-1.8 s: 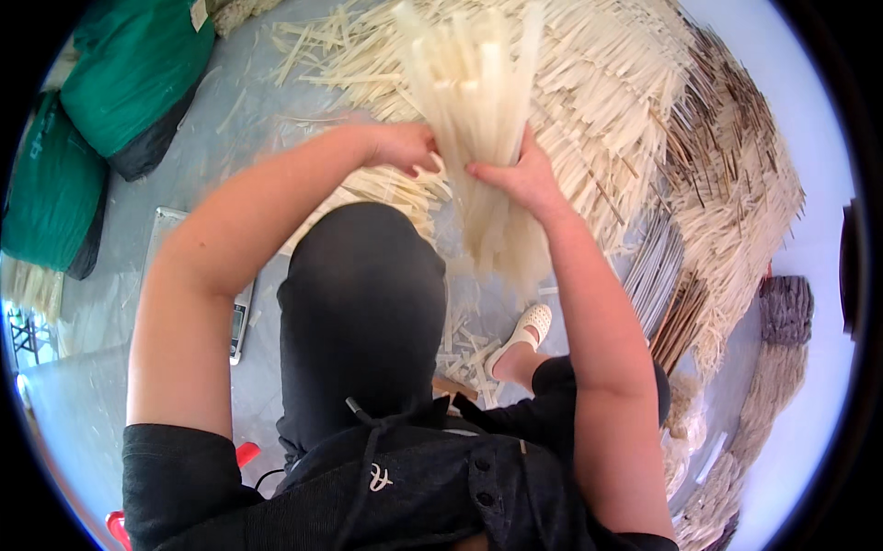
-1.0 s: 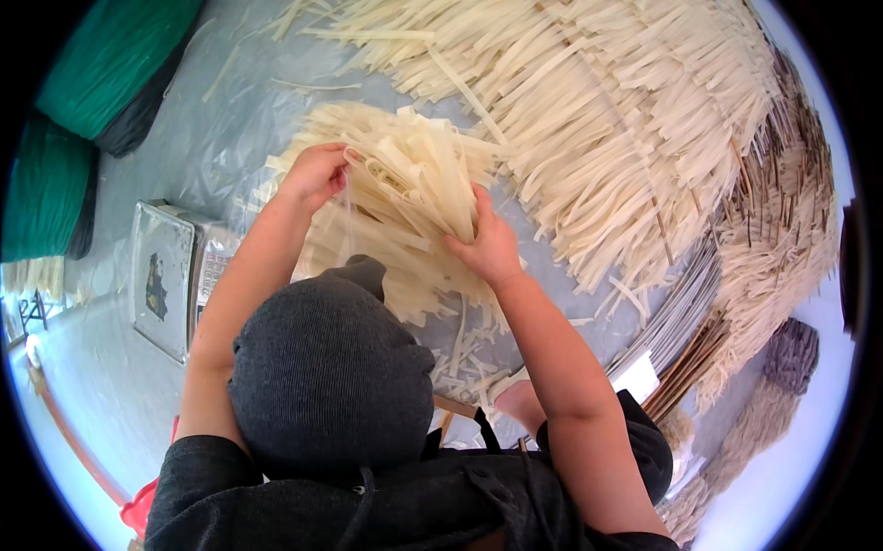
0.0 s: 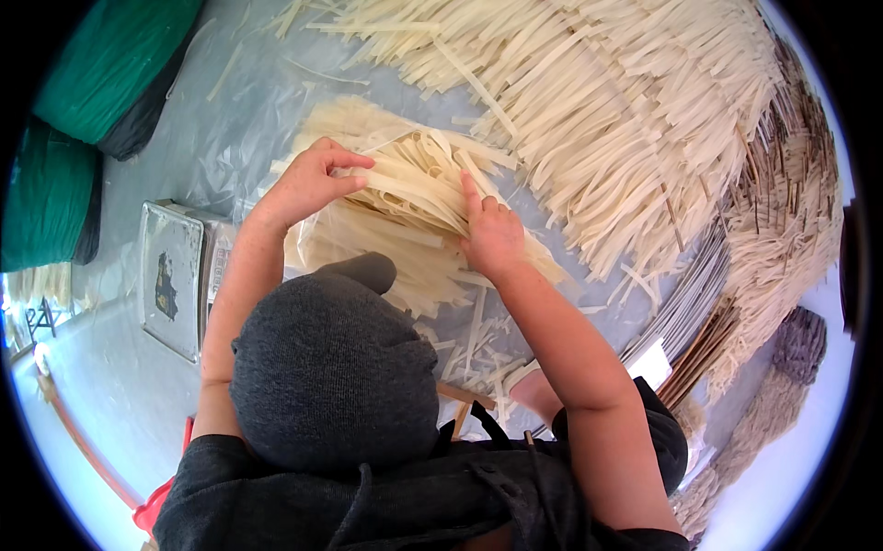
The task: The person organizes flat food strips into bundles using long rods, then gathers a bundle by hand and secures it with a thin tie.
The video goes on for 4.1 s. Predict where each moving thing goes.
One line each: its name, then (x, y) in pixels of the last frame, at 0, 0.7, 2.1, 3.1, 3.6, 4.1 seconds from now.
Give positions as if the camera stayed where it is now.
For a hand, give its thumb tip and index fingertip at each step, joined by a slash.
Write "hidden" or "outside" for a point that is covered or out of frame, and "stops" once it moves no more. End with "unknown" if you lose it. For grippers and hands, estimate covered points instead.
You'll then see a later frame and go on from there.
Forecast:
bundle of pale flat strips: (428, 193) (454, 188) (427, 186) (388, 171) stops
clear plastic bag of strips: (338, 214) (333, 196) (348, 195) (355, 185) stops
left hand: (365, 179)/(372, 163) (384, 178)/(404, 144) (393, 147)/(396, 137) (400, 152)/(400, 145) (340, 124)/(344, 114) (286, 143)/(268, 130)
right hand: (468, 237)/(468, 176) (432, 205)/(417, 161) (465, 170)/(442, 160) (537, 182)/(530, 184) (547, 231)/(545, 229) (530, 296)/(530, 289)

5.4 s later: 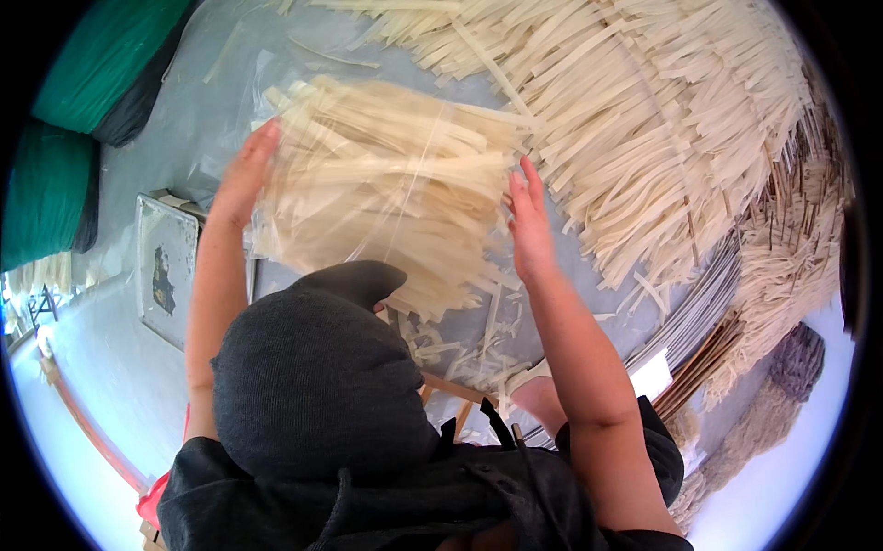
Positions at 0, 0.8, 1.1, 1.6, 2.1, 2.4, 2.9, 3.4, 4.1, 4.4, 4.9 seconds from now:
clear plastic bag of strips: (352, 179) (351, 187) (349, 182) (347, 183) (347, 183) (347, 183) (351, 167) (347, 167) (351, 179) (343, 152) (343, 152)
left hand: (271, 125)/(272, 120) (230, 103)/(230, 108) (275, 89)/(281, 103) (246, 94)/(257, 97) (238, 137)/(241, 131) (381, 179)/(374, 157) (397, 194)/(407, 175) (397, 203)/(410, 182) (298, 111)/(290, 94) (286, 126)/(278, 107) (297, 263)/(306, 266)
right hand: (523, 177)/(524, 168) (560, 222)/(545, 221) (545, 207)/(537, 204) (555, 204)/(550, 198) (511, 250)/(504, 256) (495, 285)/(506, 292) (492, 192)/(494, 186) (529, 106)/(512, 112) (528, 141)/(523, 138) (492, 123)/(489, 108) (530, 282)/(532, 273)

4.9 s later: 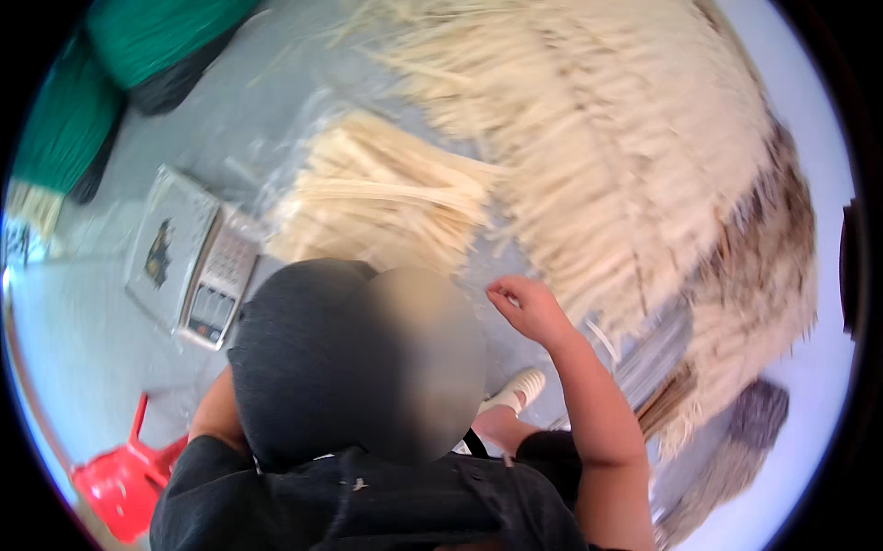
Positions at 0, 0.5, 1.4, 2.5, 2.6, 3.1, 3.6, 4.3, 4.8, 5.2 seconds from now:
bunch of folded pale strips: (423, 201) (423, 201) (423, 201) (423, 201) (423, 201) (633, 206) (591, 188) (653, 267) (583, 293) (534, 269)
long wooden rod: hidden hidden hidden (655, 207) (655, 207) (652, 178) (651, 161) (694, 251) (661, 340) (594, 287)
left hand: (304, 262)/(309, 268) (248, 304)/(272, 283) (424, 486)/(448, 456) (498, 346)/(511, 316) (506, 342)/(518, 312) (502, 330)/(516, 299) (499, 340)/(510, 311) (542, 209)/(576, 190) (557, 184)/(577, 171) (564, 196)/(574, 191)
right hand: (498, 299)/(500, 293) (640, 370)/(642, 346) (675, 354)/(677, 325) (622, 309)/(623, 313) (620, 299)/(618, 303) (639, 284)/(649, 280) (618, 255)/(617, 262) (635, 386)/(638, 387) (615, 411)/(619, 414) (637, 433)/(624, 415)

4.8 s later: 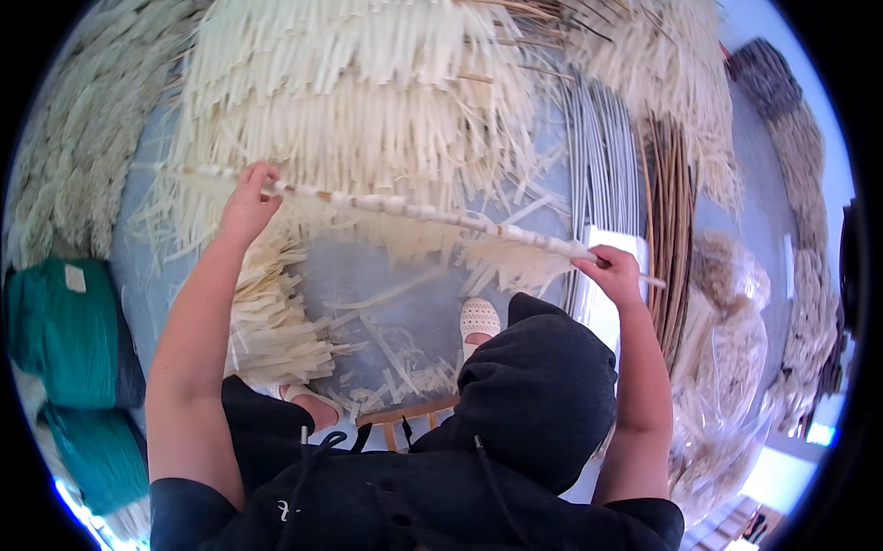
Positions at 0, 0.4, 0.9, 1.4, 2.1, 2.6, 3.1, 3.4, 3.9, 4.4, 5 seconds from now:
bunch of folded pale strips: (400, 223) (402, 228) (414, 235) (445, 233) (433, 241) (434, 239) (422, 234) (436, 230) (414, 251) (395, 276) (370, 264)
long wooden rod: (407, 209) (402, 207) (398, 219) (407, 214) (335, 218) (366, 223) (384, 223) (397, 224) (393, 222) (418, 240) (428, 251)
left hand: (276, 200)/(275, 175) (282, 203)/(283, 191) (306, 223)/(314, 212) (326, 224)/(331, 212) (384, 234)/(386, 223) (174, 209)/(187, 202) (286, 213)/(300, 199) (316, 222)/(348, 212) (322, 206)/(312, 187) (329, 231)/(310, 228) (456, 269)/(457, 255)
right hand: (577, 266)/(590, 260) (638, 254)/(609, 249) (588, 223)/(571, 217) (601, 223)/(576, 208) (584, 231)/(557, 223) (598, 234)/(580, 228) (555, 222)/(528, 215) (544, 222)/(514, 207) (517, 221)/(470, 228) (487, 264)/(493, 251) (516, 283)/(522, 278)

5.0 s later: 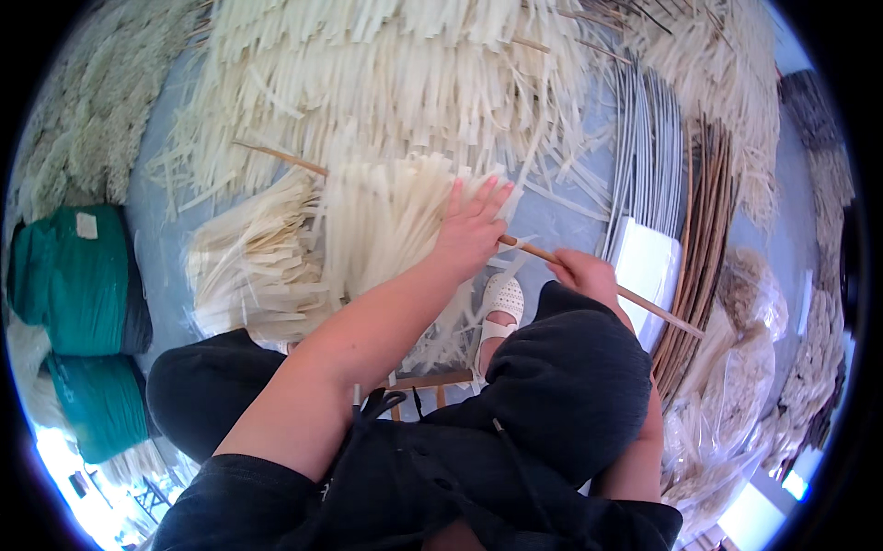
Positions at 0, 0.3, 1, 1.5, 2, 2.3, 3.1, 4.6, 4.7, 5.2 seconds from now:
bunch of folded pale strips: (400, 227) (386, 221) (374, 216) (387, 225) (408, 233) stops
long wooden rod: (476, 229) (531, 256) (609, 288) (774, 344) (656, 251) (681, 253) (709, 334) hidden hidden hidden
left hand: (491, 242)/(494, 228) (456, 234)/(455, 227) (421, 221)/(431, 211) (430, 218)/(439, 198) (672, 209)/(656, 212) (570, 140)/(571, 118) (300, 239)/(309, 218) (348, 243)/(351, 231) (346, 243)/(349, 232) (348, 207)/(322, 197)
right hand: (552, 268)/(559, 262) (642, 310)/(646, 301) (675, 331)/(685, 330) (767, 441)/(771, 438) (641, 393)/(645, 388) (665, 413)/(660, 413) (707, 343)/(714, 327) (474, 308)/(481, 311) (470, 303)/(475, 308) (479, 228)/(493, 240)

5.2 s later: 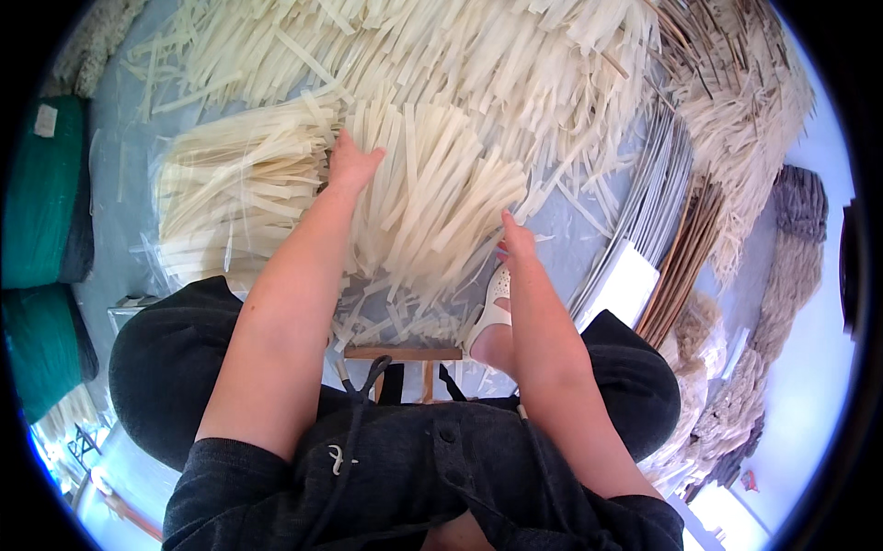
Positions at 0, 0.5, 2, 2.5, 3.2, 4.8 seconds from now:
bunch of folded pale strips: (428, 200) (460, 199) (453, 194) (456, 202) (445, 209) (459, 216)
left hand: (378, 148)/(346, 127) (452, 213)/(434, 172) (465, 219)/(428, 189) (437, 210)/(406, 183) (416, 197)/(387, 184) (449, 211)/(454, 173)
right hand: (502, 211)/(505, 224) (482, 185)/(504, 182) (429, 195)/(497, 166) (448, 200)/(513, 168) (442, 211)/(500, 168) (472, 202)/(501, 184)

